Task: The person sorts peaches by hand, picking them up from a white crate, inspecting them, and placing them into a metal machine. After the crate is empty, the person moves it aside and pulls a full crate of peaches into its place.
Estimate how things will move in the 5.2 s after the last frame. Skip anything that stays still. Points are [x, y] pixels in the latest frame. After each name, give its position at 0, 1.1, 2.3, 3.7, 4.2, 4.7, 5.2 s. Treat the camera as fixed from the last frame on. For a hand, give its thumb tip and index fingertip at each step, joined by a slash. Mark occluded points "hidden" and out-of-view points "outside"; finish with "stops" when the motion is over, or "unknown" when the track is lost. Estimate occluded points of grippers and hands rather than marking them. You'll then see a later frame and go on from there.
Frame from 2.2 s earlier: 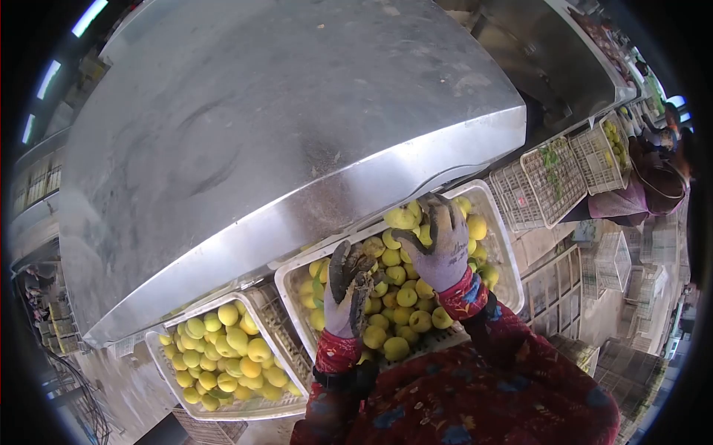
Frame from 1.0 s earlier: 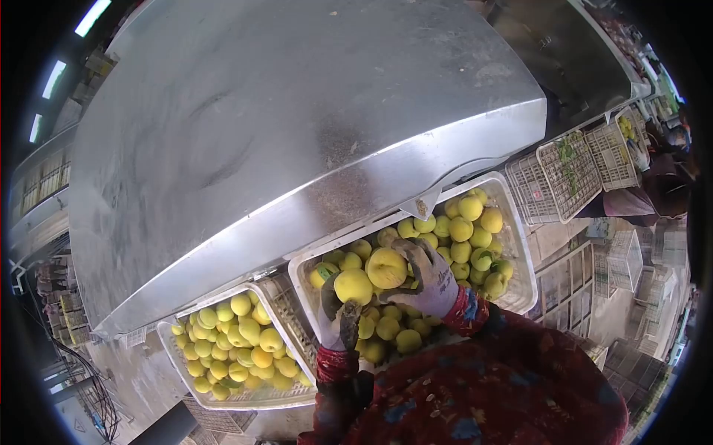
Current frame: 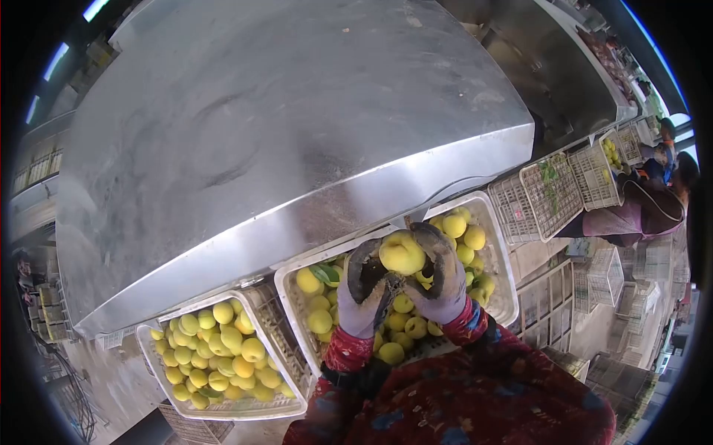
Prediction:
yellow-green peach: hidden hidden [341, 301] [381, 284] [399, 263] hidden hidden
left hand: [389, 278]/[371, 242] [364, 298]/[339, 273] [354, 303]/[336, 283] [376, 303]/[358, 265] [414, 285]/[378, 254] [364, 314]/[349, 294] [361, 347]/[344, 323]
right hand: [399, 276]/[418, 233] [389, 304]/[390, 256] [402, 209]/[415, 192] [398, 217]/[413, 183] [399, 285]/[415, 243] [401, 211]/[413, 197] [377, 302]/[365, 281]

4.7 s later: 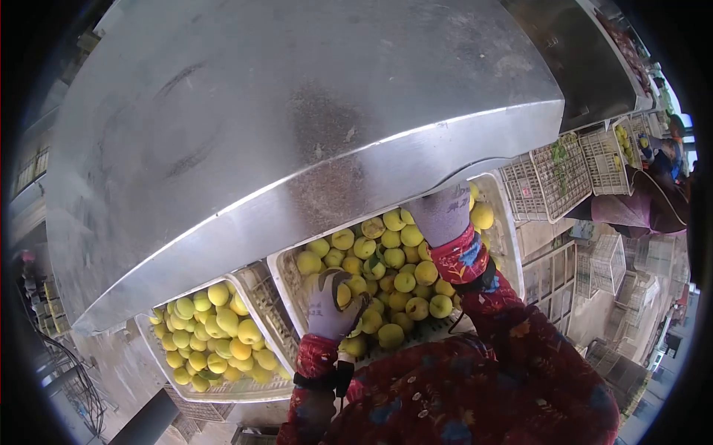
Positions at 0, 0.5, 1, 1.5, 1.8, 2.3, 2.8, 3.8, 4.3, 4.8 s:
yellow peach: hidden [346, 324] [354, 284] [371, 270] [374, 252] hidden hidden hidden hidden hidden
yellow peach: hidden [369, 269] [387, 267] [416, 190] hidden hidden hidden hidden hidden hidden
yellow peach: hidden hidden hidden hidden hidden hidden [341, 295] [378, 252] hidden hidden
left hand: [362, 299]/[346, 277] [358, 332]/[341, 306] [360, 295]/[350, 264] [386, 302]/[350, 235] [389, 274]/[354, 225] [345, 290]/[330, 262] [349, 304]/[334, 281] [376, 280]/[352, 228] [406, 306]/[402, 277] [381, 345]/[391, 324]
right hand: [403, 188]/[418, 173] [377, 281]/[364, 258] [391, 298]/[405, 238] [415, 203]/[433, 168] [413, 257]/[421, 212] [405, 194]/[424, 169] [409, 289]/[396, 266] [424, 222]/[438, 184] [403, 194]/[428, 157] [416, 281]/[406, 256]

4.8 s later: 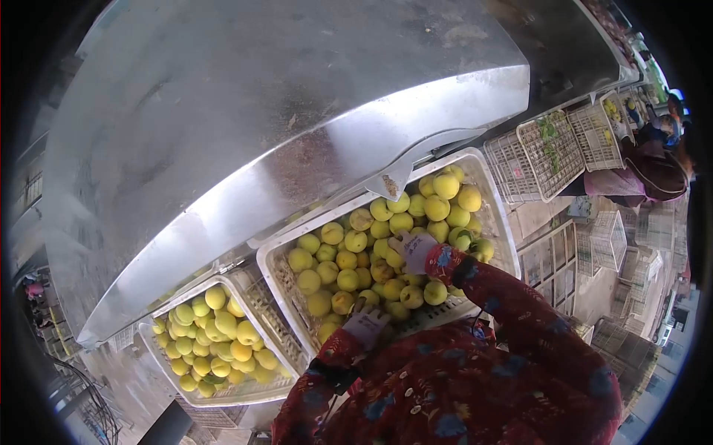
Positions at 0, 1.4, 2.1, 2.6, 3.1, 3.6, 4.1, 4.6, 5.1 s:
yellow-green peach: [368, 300] [374, 228] hidden hidden hidden hidden hidden hidden hidden
blemished yellow peach: hidden hidden [394, 287] [400, 287] [354, 259] [373, 232] hidden hidden hidden
yellow-green peach: [435, 293] [435, 293] [435, 293] [434, 280] [386, 177] hidden hidden hidden hidden
yellow-green peach: hidden hidden hidden hidden hidden hidden [396, 286] [388, 279] [352, 288]
yellow peach: [446, 186] [446, 186] [446, 186] [446, 186] [446, 186] [446, 186] [441, 186] [437, 186] [393, 264]
left hand: [378, 337]/[386, 315] [369, 250]/[356, 227] [405, 296]/[396, 268] [405, 300]/[397, 270] [362, 287]/[340, 241] [387, 252]/[356, 214] [402, 318]/[405, 295] [395, 295]/[384, 268] [368, 284]/[361, 260]
right hand: [407, 269]/[395, 245] [368, 258]/[386, 204] [382, 174]/[403, 140] [438, 299]/[430, 262] [390, 186]/[401, 148] [376, 256]/[389, 211] [420, 205]/[428, 176] [428, 226]/[426, 200] [401, 297]/[403, 251]

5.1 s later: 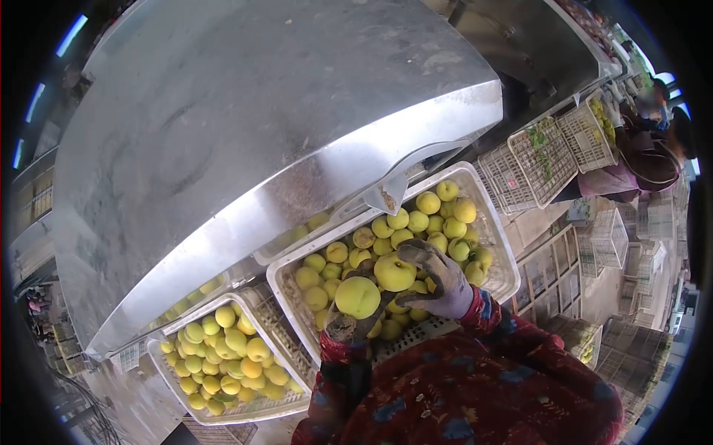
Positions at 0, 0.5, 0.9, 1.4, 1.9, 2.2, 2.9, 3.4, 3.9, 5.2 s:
yellow-green peach: [358, 297] [343, 258] [383, 235] hidden hidden hidden hidden hidden hidden hidden
golden yellow peach: hidden hidden hidden [403, 264] [350, 256] [361, 266] [366, 242] hidden hidden hidden
yellow peach: hidden hidden hidden hidden hidden hidden hidden [386, 262] [380, 264] [354, 263]
left hand: [373, 292]/[365, 271] [350, 280]/[325, 236] [387, 252]/[358, 218] [405, 271]/[387, 250] [355, 261]/[356, 244] [361, 276]/[356, 246] [357, 259]/[354, 230] [385, 259]/[368, 241] [389, 268]/[370, 252] [348, 288]/[334, 242]
right hand: [403, 301]/[403, 257] [378, 189]/[391, 152] [382, 267]/[399, 216] [412, 217]/[424, 190] [393, 265]/[388, 225] [393, 269]/[410, 223] [370, 272]/[382, 220] [398, 195]/[415, 163] [401, 241]/[404, 227] [387, 270]/[396, 214]

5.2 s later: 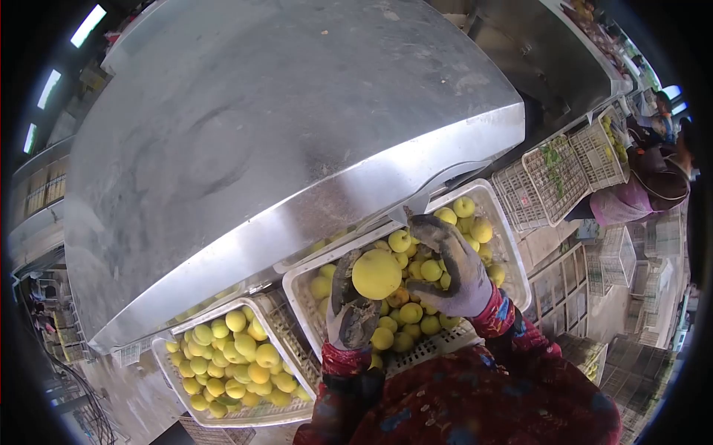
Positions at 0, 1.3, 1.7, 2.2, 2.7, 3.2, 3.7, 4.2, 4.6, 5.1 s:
yellow peach: hidden [369, 269] [369, 282] [387, 274] hidden hidden hidden hidden hidden hidden
yellow peach: hidden hidden hidden hidden hidden hidden [383, 285] [375, 267] hidden hidden
left hand: [371, 298]/[357, 252] [375, 271]/[371, 262] [376, 297]/[366, 266] [386, 300]/[365, 256] [382, 281]/[377, 257] [399, 273]/[394, 256] [393, 303]/[380, 263] [385, 289]/[354, 243] [379, 282]/[364, 248] [450, 263]/[442, 236]
right hand: [410, 282]/[421, 227] [408, 276]/[409, 239] [412, 283]/[429, 237] [401, 300]/[404, 247] [418, 197]/[425, 177] [429, 282]/[425, 259] [421, 293]/[430, 243] [408, 263]/[416, 209] [398, 214]/[414, 184] [480, 239]/[479, 215]

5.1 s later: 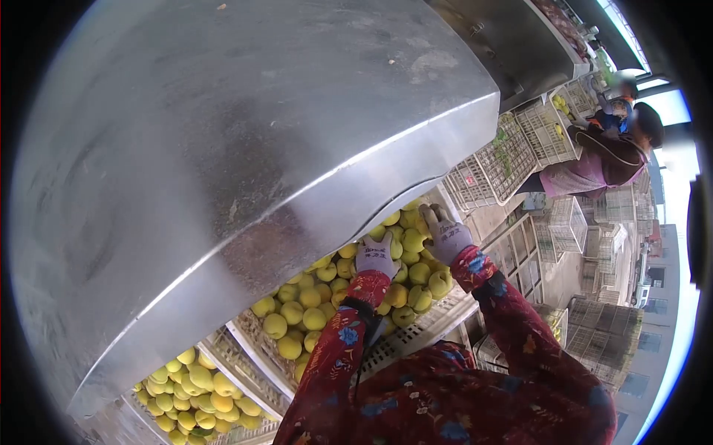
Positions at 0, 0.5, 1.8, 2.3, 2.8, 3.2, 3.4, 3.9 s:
pale green peach: [377, 233] [352, 284] hidden hidden hidden hidden hidden hidden
golden yellow peach: [426, 224] [394, 278] hidden hidden hidden hidden hidden hidden
yellow-green peach: hidden hidden [349, 271] [360, 278] [372, 360] [336, 359] [360, 345] hidden
blemished yellow peach: hidden hidden hidden [410, 267] [422, 339] [324, 197] hidden hidden
left hand: [397, 262]/[386, 233] [361, 303]/[341, 261] [356, 273]/[345, 253] [368, 287]/[357, 263] [389, 385]/[358, 331] [345, 388]/[302, 332] [366, 383]/[316, 313] [493, 344]/[489, 340]
right hand: [429, 235]/[426, 210] [402, 309]/[403, 250] [388, 223]/[395, 191] [416, 287]/[409, 242] [418, 364]/[443, 316] [329, 226]/[353, 174] [398, 316]/[406, 249] [417, 344]/[458, 304]

